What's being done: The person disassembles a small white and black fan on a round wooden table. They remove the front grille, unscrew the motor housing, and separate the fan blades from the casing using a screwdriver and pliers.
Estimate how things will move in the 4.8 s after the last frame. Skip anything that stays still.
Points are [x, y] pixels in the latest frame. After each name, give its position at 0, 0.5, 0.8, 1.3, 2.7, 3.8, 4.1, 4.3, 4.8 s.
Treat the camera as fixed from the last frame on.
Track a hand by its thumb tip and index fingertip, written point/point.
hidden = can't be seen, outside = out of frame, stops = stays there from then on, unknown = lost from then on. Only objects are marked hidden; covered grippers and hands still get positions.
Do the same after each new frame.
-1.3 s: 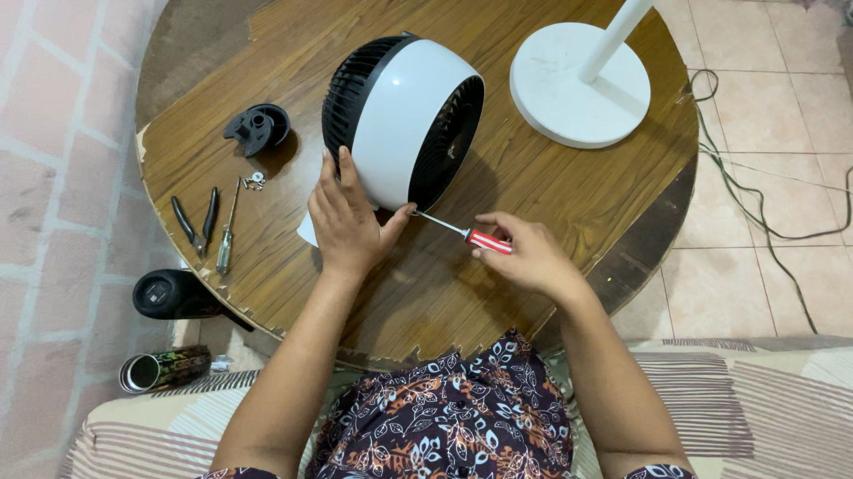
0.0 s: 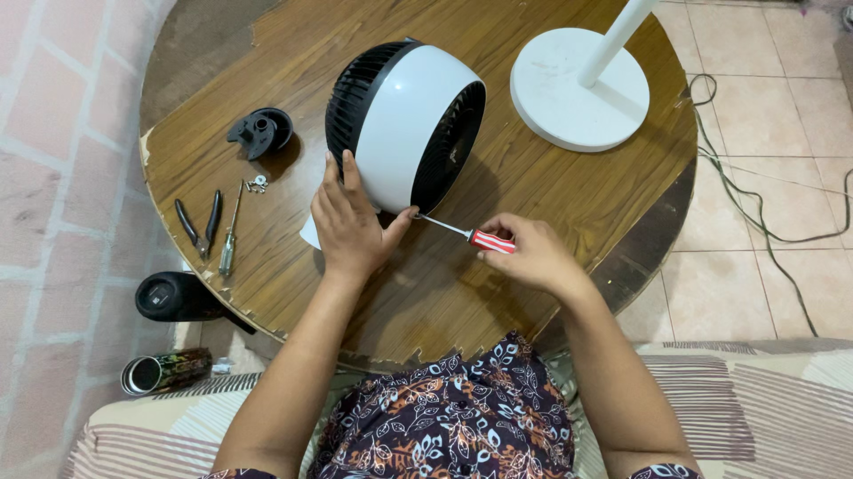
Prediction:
white and black fan head: [403, 128] [405, 128] [405, 128] [407, 126] [413, 133] [418, 138] [424, 134] [431, 127] [435, 128]
black spiral front grille: [449, 148] [451, 148] [451, 148] [453, 149] [458, 157] [463, 163] hidden hidden hidden
flag-pattern handled screwdriver: [481, 239] [483, 239] [484, 241] [485, 244] [443, 232] [495, 250] [530, 225] [535, 215] [538, 217]
left hand: [415, 210]/[343, 154] [416, 210]/[343, 154] [416, 210]/[343, 154] [417, 211]/[346, 155] [346, 196]/[355, 192] [358, 188]/[359, 194] [370, 187]/[373, 190] [387, 182]/[389, 183] [369, 182]/[377, 187]
right hand: [483, 254]/[484, 232] [489, 258]/[489, 234] [493, 257]/[489, 239] [492, 259]/[487, 242] [444, 246]/[444, 226] [499, 261]/[496, 242] [533, 237]/[534, 216] [533, 225]/[541, 208] [488, 221]/[493, 204]

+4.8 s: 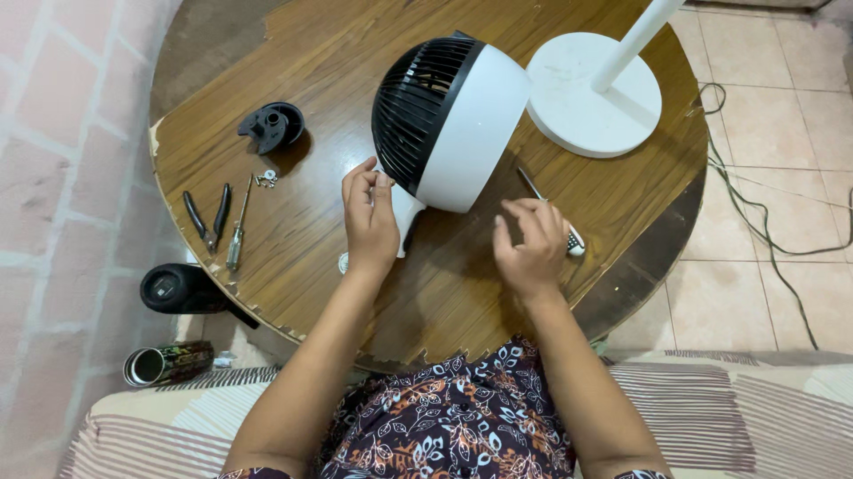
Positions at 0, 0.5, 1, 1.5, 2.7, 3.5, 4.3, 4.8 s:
white and black fan head: [448, 124] [448, 124] [448, 124] [448, 124] [446, 126] [455, 145] [470, 172] [465, 168]
black spiral front grille: hidden hidden hidden hidden hidden [505, 157] [494, 170] [485, 167]
small metal screw: hidden [335, 203] [285, 213] [255, 182] hidden hidden hidden hidden
left hand: [382, 179]/[389, 184] [326, 202]/[338, 199] [282, 219]/[286, 218] [256, 189]/[252, 184] [391, 208]/[367, 176] [421, 244]/[378, 185] [414, 247]/[395, 197] [419, 191]/[372, 158]
right hand: [499, 220]/[505, 204] [345, 215]/[331, 196] [320, 223]/[312, 202] [316, 213]/[310, 200] [393, 215]/[393, 207] [485, 203]/[499, 179] [449, 188]/[471, 175] [438, 182]/[456, 169]

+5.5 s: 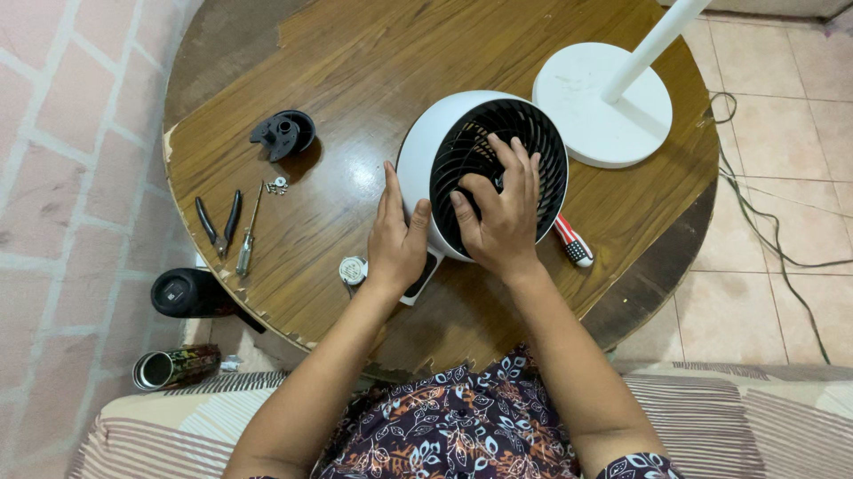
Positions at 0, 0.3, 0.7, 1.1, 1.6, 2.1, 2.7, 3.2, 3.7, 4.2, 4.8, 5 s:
black spiral front grille: [498, 176] [500, 176] [494, 171] [481, 171] [479, 170] [482, 170] [489, 171] [489, 169] [497, 172] [501, 177] [509, 184] [511, 184]
thin clear-handled screwdriver: [249, 232] [249, 232] [249, 232] [249, 232] [253, 242] [266, 238] [457, 208] [492, 221] [523, 198] [501, 220] [539, 223] [539, 226]
left hand: [426, 202]/[383, 165] [427, 201]/[384, 164] [398, 205]/[389, 185] [299, 239]/[291, 229] [274, 248]/[254, 246] [284, 231]/[273, 224] [453, 242]/[447, 221] [434, 208]/[384, 148] [442, 211]/[403, 155] [449, 218]/[409, 159] [459, 227]/[422, 166] [459, 226]/[424, 166]
right hand: [451, 193]/[465, 180] [451, 195]/[467, 181] [443, 194]/[459, 176] [429, 189]/[443, 172] [431, 190]/[443, 173] [434, 191]/[447, 173] [456, 206]/[448, 196] [502, 183]/[486, 218] [527, 181]/[508, 182] [490, 224]/[483, 210] [486, 226]/[470, 217] [472, 226]/[472, 221]

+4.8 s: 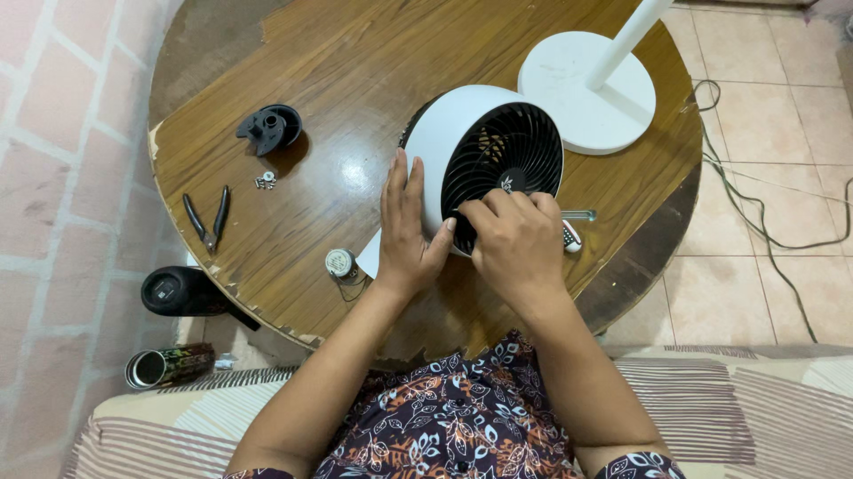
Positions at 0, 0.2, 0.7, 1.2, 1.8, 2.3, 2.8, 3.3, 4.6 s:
black spiral front grille: [503, 176] [504, 175] [508, 177] [515, 179] [523, 178] [513, 179] [515, 179] [515, 178] [501, 162]
thin clear-handled screwdriver: [533, 213] [533, 215] [538, 206] [547, 202] [564, 198] [555, 199] [555, 200] [556, 199] [501, 271]
left hand: [453, 220]/[415, 159] [454, 219]/[417, 159] [458, 219]/[422, 160] [471, 228]/[431, 163] [476, 247]/[420, 152] [469, 237]/[434, 170] [465, 239]/[449, 207] [476, 234]/[453, 222] [449, 190]/[436, 201]
right hand: [480, 218]/[464, 209] [467, 218]/[466, 213] [474, 213]/[475, 215] [487, 215]/[482, 215] [500, 218]/[498, 217] [488, 210]/[483, 208] [491, 211]/[482, 209] [497, 208]/[483, 205] [483, 267]/[483, 260]

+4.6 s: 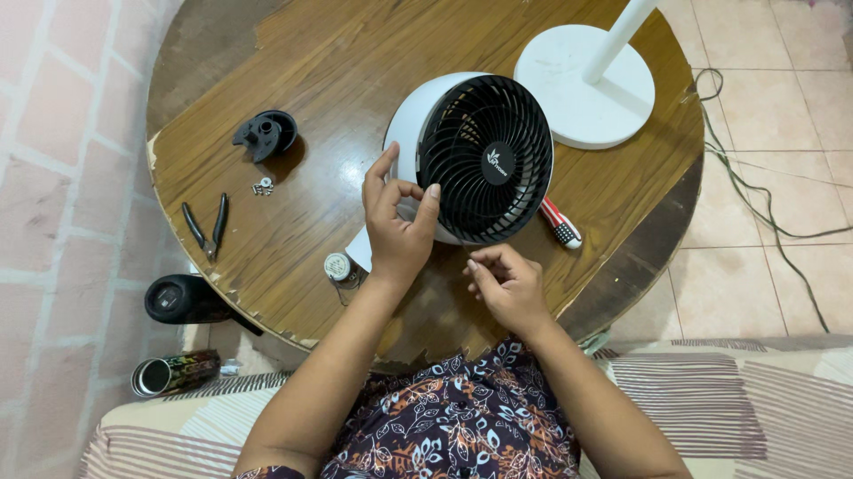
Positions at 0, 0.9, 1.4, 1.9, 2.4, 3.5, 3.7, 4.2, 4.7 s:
black spiral front grille: [485, 160] [488, 167] [488, 188] [481, 195] [469, 188] [476, 151] stops
thin clear-handled screwdriver: [490, 269] [561, 224] [567, 202] [582, 200] [509, 204] [497, 209] [491, 211] [452, 235] [338, 234]
left hand: [435, 190]/[422, 201] [432, 193]/[421, 204] [426, 193]/[419, 204] [418, 197]/[409, 209] [394, 185]/[388, 190] [419, 158]/[408, 143] [415, 163]/[404, 147] [383, 200]/[388, 207] [324, 264]/[332, 250]
right hand: [474, 265]/[474, 259] [552, 218]/[554, 216] [562, 192]/[563, 185] [577, 205]/[580, 191] [509, 212]/[511, 194] [497, 216]/[498, 202] [492, 219]/[493, 203] [454, 241]/[450, 225] [332, 242]/[341, 239]

